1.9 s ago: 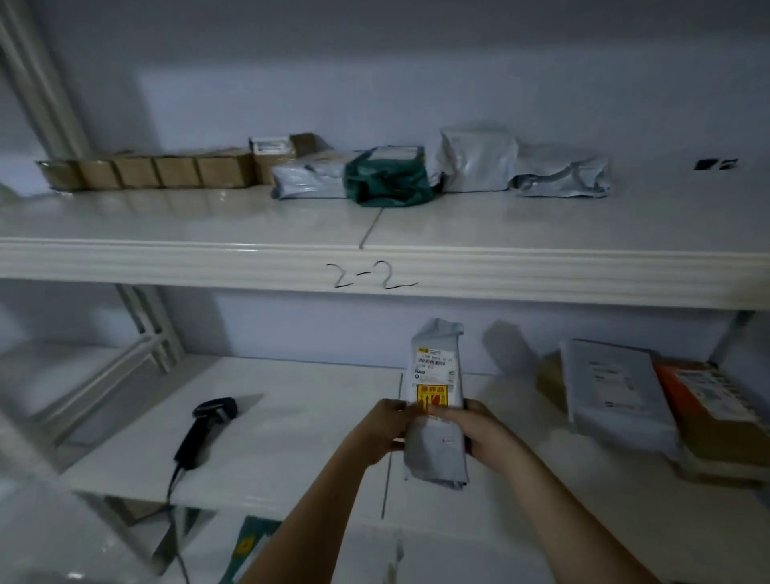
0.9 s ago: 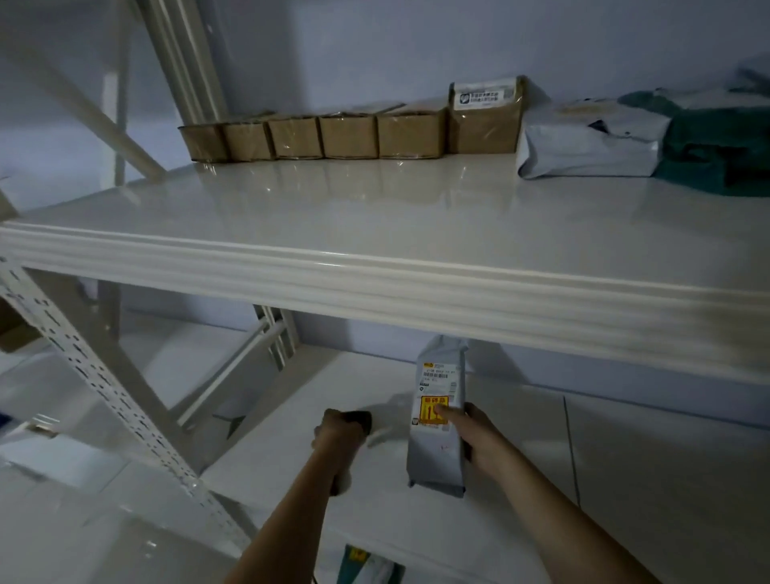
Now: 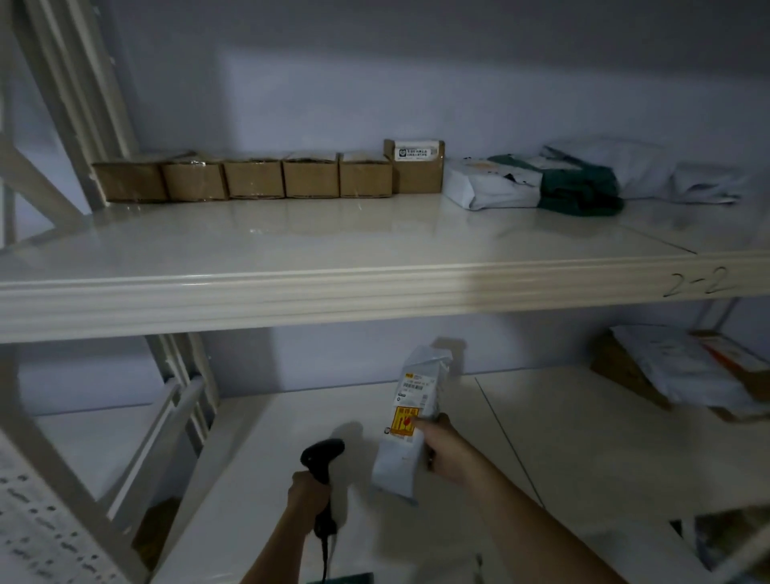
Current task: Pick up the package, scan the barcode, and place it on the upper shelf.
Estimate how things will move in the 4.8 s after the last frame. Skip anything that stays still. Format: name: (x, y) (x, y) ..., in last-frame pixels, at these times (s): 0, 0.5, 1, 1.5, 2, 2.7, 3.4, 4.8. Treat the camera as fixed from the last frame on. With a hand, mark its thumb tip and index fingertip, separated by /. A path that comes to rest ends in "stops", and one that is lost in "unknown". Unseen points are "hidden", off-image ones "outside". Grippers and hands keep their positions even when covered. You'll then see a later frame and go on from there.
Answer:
black barcode scanner: (321, 478) (337, 426) (363, 412) (368, 409) (369, 410) (358, 418) (365, 412) (322, 476)
left hand: (323, 481)/(312, 487) (350, 432)/(348, 434) (376, 408)/(374, 410) (381, 404)/(380, 406) (381, 406)/(380, 408) (373, 415)/(371, 414) (377, 411)/(377, 413) (324, 478)/(314, 487)
right hand: (407, 420)/(415, 418) (404, 416)/(414, 404) (407, 426)/(406, 414) (410, 424)/(408, 412) (407, 425)/(407, 415) (405, 424)/(405, 412) (404, 425)/(404, 415) (409, 427)/(402, 433)

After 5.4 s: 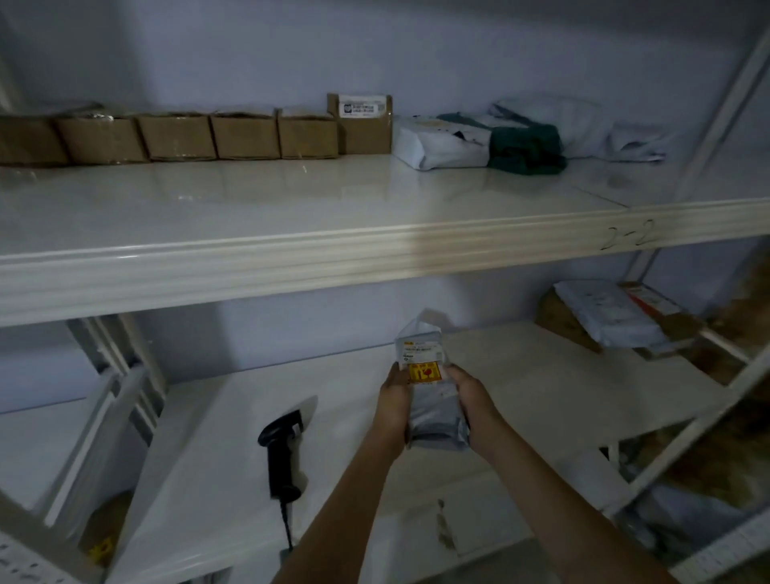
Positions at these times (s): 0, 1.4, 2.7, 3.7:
narrow gray package with yellow sticker: (431, 388) outside (648, 159) (601, 151)
left hand: (412, 368)/(427, 369) outside (754, 143)/(734, 149) (663, 141)/(654, 132)
right hand: (435, 369)/(422, 376) outside (719, 146)/(705, 142) (669, 135)/(652, 139)

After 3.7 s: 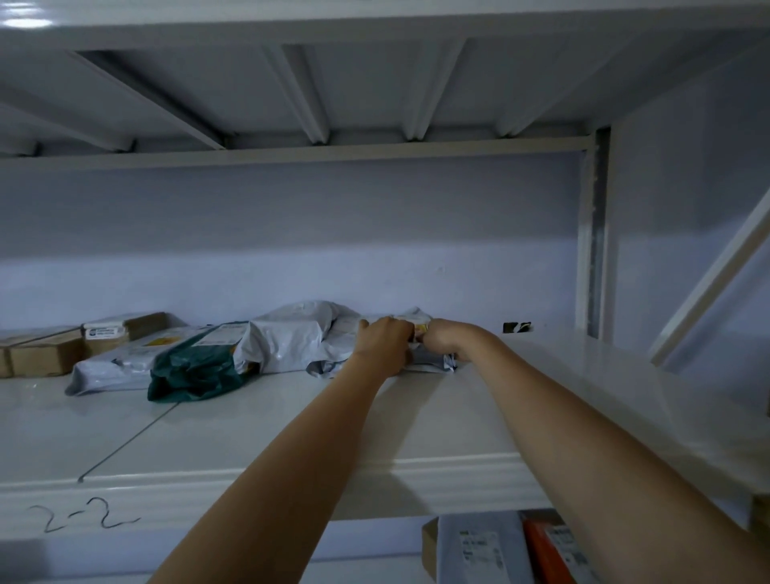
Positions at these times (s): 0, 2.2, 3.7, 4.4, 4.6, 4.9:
wide gray package with white label: (482, 550) (483, 578) outside outside outside outside
left hand: (406, 349)/(406, 338) (447, 566)/outside outside outside outside outside
right hand: (427, 340)/(427, 341) (508, 560)/(488, 557) outside outside outside outside

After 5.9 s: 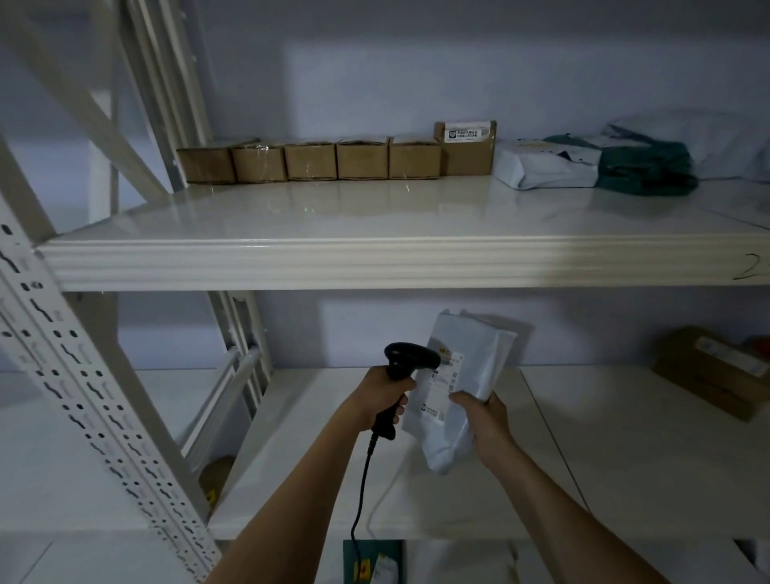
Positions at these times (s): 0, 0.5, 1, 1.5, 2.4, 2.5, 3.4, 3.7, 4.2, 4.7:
black barcode scanner: (398, 382) (404, 381) (402, 380) (388, 391) (354, 441) (346, 438) (481, 506) hidden hidden hidden
wide gray package with white label: (457, 389) (460, 386) (457, 388) (454, 390) (453, 413) (461, 415) outside outside outside outside
left hand: (410, 386)/(410, 387) (413, 386)/(413, 388) (410, 385)/(410, 386) (397, 400)/(393, 397) (353, 434)/(338, 434) (377, 408)/(375, 407) outside outside outside outside
right hand: (450, 397)/(458, 389) (451, 393)/(459, 384) (451, 395)/(459, 385) (452, 397)/(457, 387) (469, 408)/(466, 400) (481, 407)/(475, 401) outside outside outside outside

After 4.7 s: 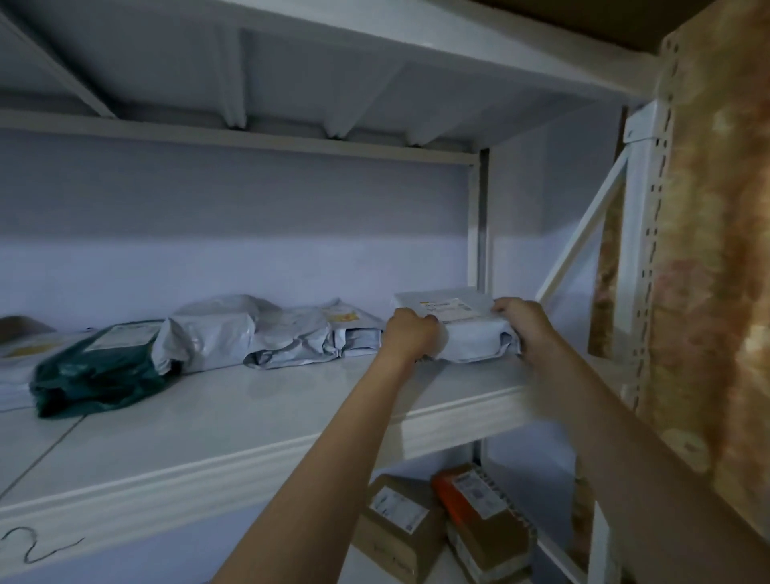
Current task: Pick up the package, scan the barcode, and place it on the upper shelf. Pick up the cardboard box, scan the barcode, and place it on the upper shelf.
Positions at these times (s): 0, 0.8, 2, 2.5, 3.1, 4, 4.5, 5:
wide gray package with white label: (457, 324) (430, 325) (418, 327) (418, 327) (418, 327) (418, 327) (418, 327) hidden
cardboard box with orange patch: (485, 524) (485, 524) (485, 524) (485, 524) (478, 521) (481, 524) (363, 566) outside
left hand: (432, 318)/(419, 328) (396, 330)/(392, 320) (460, 351)/(483, 356) (469, 508)/(476, 522) (475, 519)/(466, 528) (476, 496)/(453, 500) (341, 551)/(331, 556) outside
right hand: (492, 314)/(490, 318) (442, 316)/(446, 316) (501, 341)/(482, 339) (529, 491)/(524, 513) (510, 509)/(514, 505) (509, 488)/(500, 501) (374, 549)/(368, 554) outside

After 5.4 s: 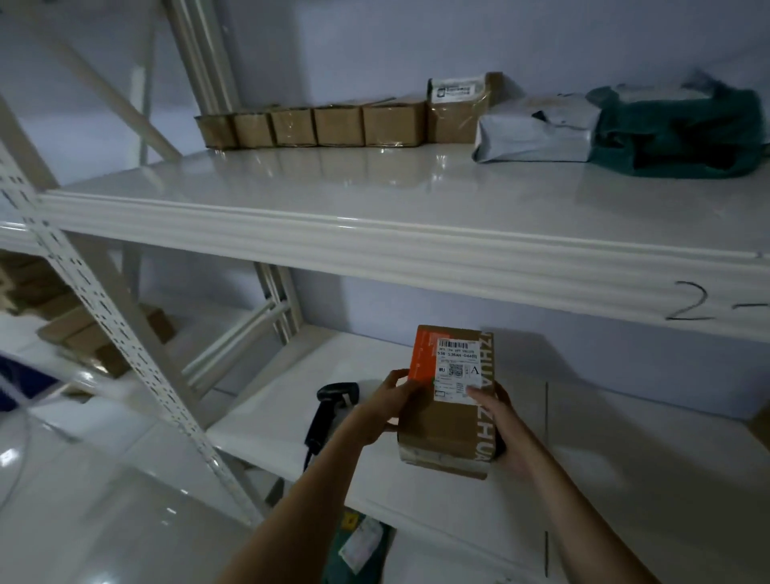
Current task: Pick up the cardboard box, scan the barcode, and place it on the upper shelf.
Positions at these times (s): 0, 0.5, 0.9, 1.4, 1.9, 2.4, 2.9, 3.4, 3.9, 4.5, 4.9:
black barcode scanner: (328, 413) (329, 413) (336, 417) (328, 359) (349, 346) (352, 348) (345, 351) (343, 353) (341, 353) stops
cardboard box with orange patch: (449, 400) (399, 372) (384, 387) (375, 379) (381, 381) (384, 384) (382, 389) stops
left hand: (428, 372)/(417, 372) (329, 387)/(311, 381) (334, 418)/(325, 415) (335, 360)/(337, 362) (358, 340)/(357, 357) (362, 342)/(356, 358) (358, 346)/(353, 360) (358, 346)/(355, 360) (355, 344)/(350, 360) (351, 345)/(346, 356) (350, 348)/(346, 356)
right hand: (460, 390)/(463, 384) (402, 371)/(428, 358) (385, 388)/(422, 379) (370, 389)/(394, 391) (370, 391)/(449, 368) (372, 393)/(450, 367) stops

